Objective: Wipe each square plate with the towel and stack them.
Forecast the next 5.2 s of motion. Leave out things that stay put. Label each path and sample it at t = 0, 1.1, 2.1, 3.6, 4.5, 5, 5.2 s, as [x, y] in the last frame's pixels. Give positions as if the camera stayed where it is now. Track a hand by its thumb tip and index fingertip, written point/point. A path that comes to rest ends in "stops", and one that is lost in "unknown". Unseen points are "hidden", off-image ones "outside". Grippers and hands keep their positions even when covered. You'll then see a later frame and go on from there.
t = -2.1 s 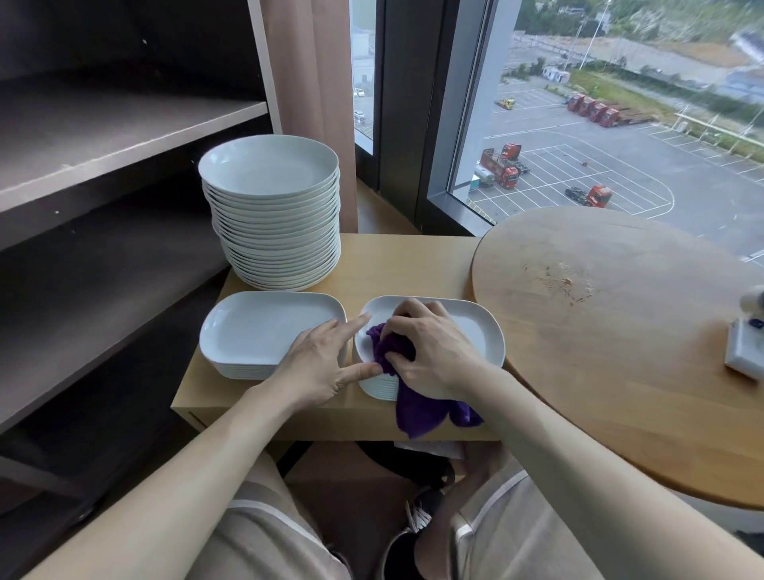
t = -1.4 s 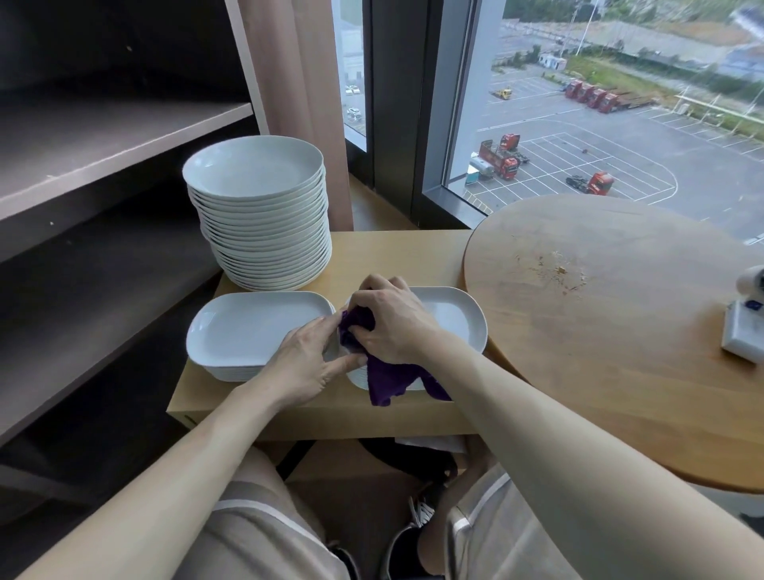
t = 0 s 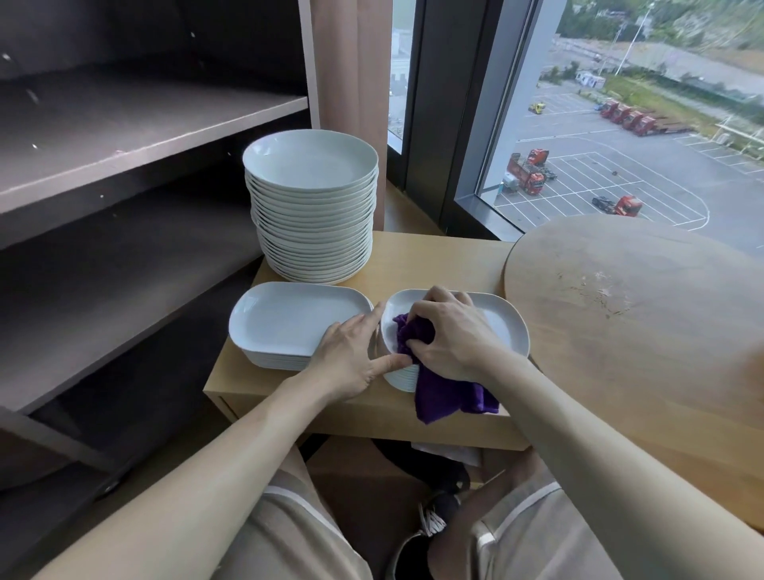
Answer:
purple towel: [439, 375] [479, 361] [474, 360] [443, 355] [452, 358] [453, 361] [466, 358]
white rounded rectangular plate: [455, 328] [451, 329] [448, 325] [307, 306] [305, 317] stops
left hand: [411, 353]/[383, 293] [417, 362]/[386, 303] [411, 351]/[395, 301] [238, 314]/[248, 292] [389, 357]/[395, 321] [395, 365]/[395, 330] [399, 367]/[397, 330]
right hand: [407, 338]/[408, 323] [475, 337]/[472, 306] [473, 339]/[465, 310] [451, 368]/[436, 336] [448, 382]/[440, 329] [461, 386]/[444, 344] [473, 374]/[457, 334]

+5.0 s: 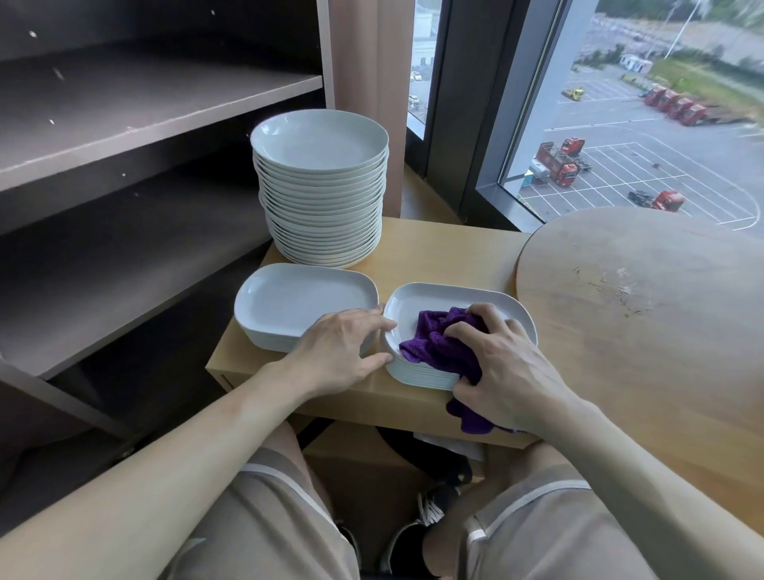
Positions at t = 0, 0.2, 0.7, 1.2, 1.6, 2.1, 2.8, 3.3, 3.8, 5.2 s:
purple towel: [451, 353] [465, 351] [479, 354] [429, 369] [412, 349] [420, 351] [496, 350] [486, 395] [426, 361] [458, 385]
left hand: [392, 354]/[395, 318] [396, 356]/[397, 318] [402, 351]/[399, 311] [398, 352]/[392, 291] [401, 349]/[390, 306] [404, 350]/[400, 319] [401, 352]/[390, 337] [399, 354]/[395, 310] [401, 352]/[390, 313] [400, 351]/[394, 329]
right hand: [458, 379]/[443, 335] [471, 368]/[457, 326] [489, 374]/[459, 338] [396, 338]/[392, 329] [395, 310]/[403, 295] [401, 310]/[402, 301] [492, 310]/[491, 301] [458, 349]/[460, 341] [398, 314]/[409, 302] [438, 338]/[444, 329]

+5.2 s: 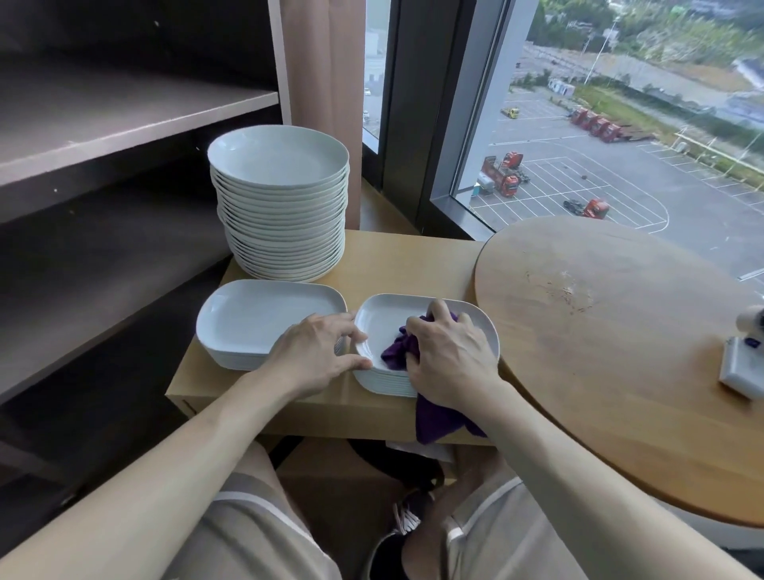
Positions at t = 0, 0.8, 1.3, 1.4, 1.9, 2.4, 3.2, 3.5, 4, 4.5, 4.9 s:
purple towel: [430, 389] [450, 366] [469, 392] [464, 393] [462, 396] [457, 394] [451, 381] stops
white rounded rectangular plate: [427, 335] [429, 336] [425, 337] [423, 338] [422, 337] [423, 336] [418, 321] [416, 325] [393, 310] [343, 310] [310, 312]
left hand: [373, 360]/[366, 339] [374, 359]/[365, 337] [370, 355]/[363, 333] [369, 357]/[364, 332] [369, 359]/[363, 331] [365, 362]/[361, 335] [362, 333]/[362, 318] [358, 341]/[363, 324] [354, 335]/[335, 296] [290, 324]/[277, 302] [235, 339]/[241, 333]
right hand: [408, 345]/[414, 336] [444, 323]/[449, 315] [442, 353]/[441, 343] [441, 356]/[439, 344] [433, 357]/[433, 345] [428, 353]/[428, 342] [430, 340]/[429, 330] [425, 343]/[424, 331] [435, 350]/[433, 336] [432, 357]/[431, 342] [433, 357]/[431, 341]

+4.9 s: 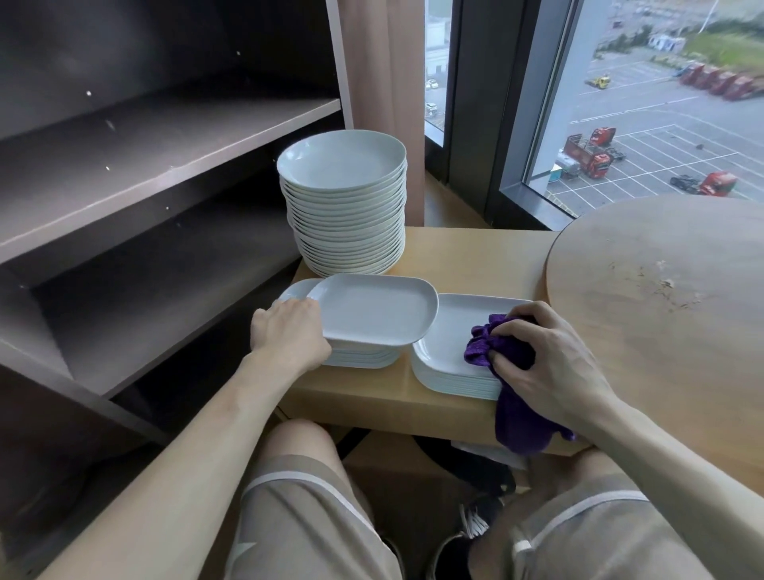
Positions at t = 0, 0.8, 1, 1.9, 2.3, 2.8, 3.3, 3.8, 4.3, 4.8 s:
purple towel: [513, 389] [513, 388] [513, 385] [459, 371] [450, 350] [546, 365] [530, 392] [470, 364] [482, 357] [541, 395]
white rounded rectangular plate: [370, 310] [343, 314] [336, 312] stops
white rounded rectangular plate: [483, 337] [483, 337] [483, 337] [446, 329] [445, 317] [463, 326] [465, 326] [455, 327] [465, 328] [467, 331]
left hand: [301, 335]/[306, 329] [291, 342]/[286, 328] [368, 331]/[369, 281] [425, 356]/[422, 321] [430, 349]/[413, 307] [432, 355]/[418, 317] [442, 366]/[429, 319] [442, 361]/[426, 312] stops
right hand: [494, 357]/[493, 341] [493, 355]/[492, 339] [494, 354]/[487, 333] [420, 337]/[426, 323] [431, 310]/[438, 299] [529, 333]/[528, 321] [489, 362]/[496, 356] [427, 325]/[438, 313] [466, 314]/[472, 305] [511, 362]/[518, 357]

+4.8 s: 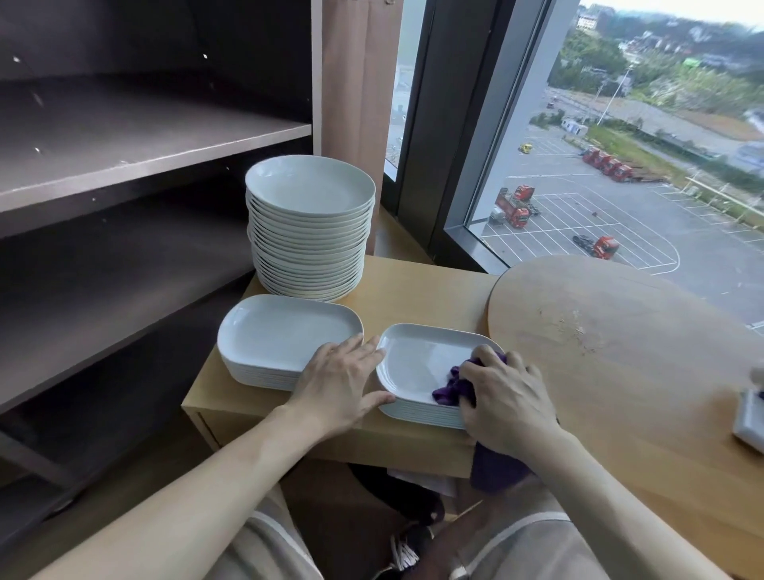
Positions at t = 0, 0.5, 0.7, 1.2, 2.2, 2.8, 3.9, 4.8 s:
purple towel: [483, 425] [417, 401] [412, 391] [430, 385] [436, 414] [431, 389] [443, 423] [475, 409]
left hand: [397, 390]/[387, 338] [398, 390]/[385, 340] [394, 388]/[381, 336] [392, 383]/[386, 343] [396, 396]/[382, 371] [396, 388]/[382, 366] stops
right hand: [459, 392]/[464, 388] [385, 368]/[389, 356] [385, 351]/[391, 341] [419, 341]/[424, 337] [407, 377]/[407, 368] [410, 346]/[418, 336] [414, 376]/[420, 371] [458, 385]/[457, 366]

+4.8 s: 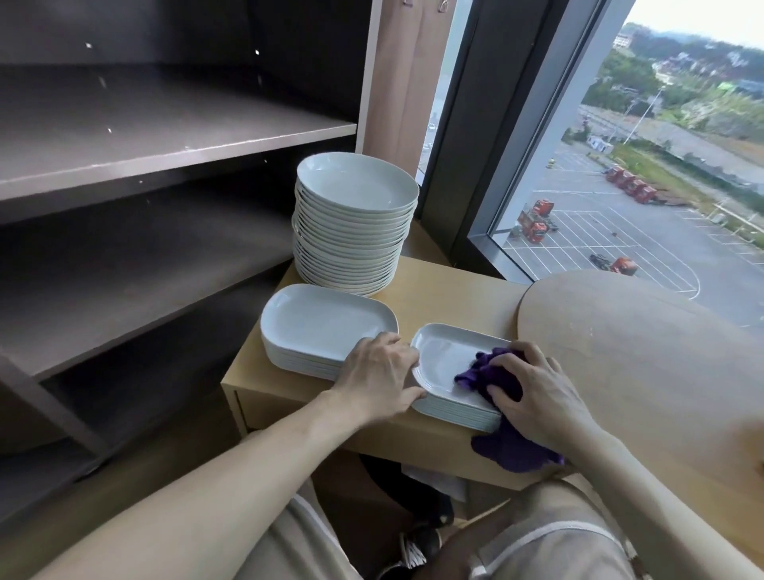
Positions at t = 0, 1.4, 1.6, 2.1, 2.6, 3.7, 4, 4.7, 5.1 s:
purple towel: [504, 413] [503, 418] [506, 416] [498, 414] [500, 413] [490, 413] [479, 413] [490, 408] [490, 408]
white rounded rectangular plate: [477, 371] [478, 368] [478, 364] [482, 359] [480, 358] [471, 349] [453, 346] [346, 324] [333, 322]
left hand: [428, 388]/[414, 360] [411, 372]/[427, 337] [408, 376]/[429, 337] [422, 363]/[430, 333] [415, 358]/[425, 330] [416, 354]/[421, 323] [401, 338]/[404, 310] [289, 309]/[297, 287] [306, 313]/[285, 292]

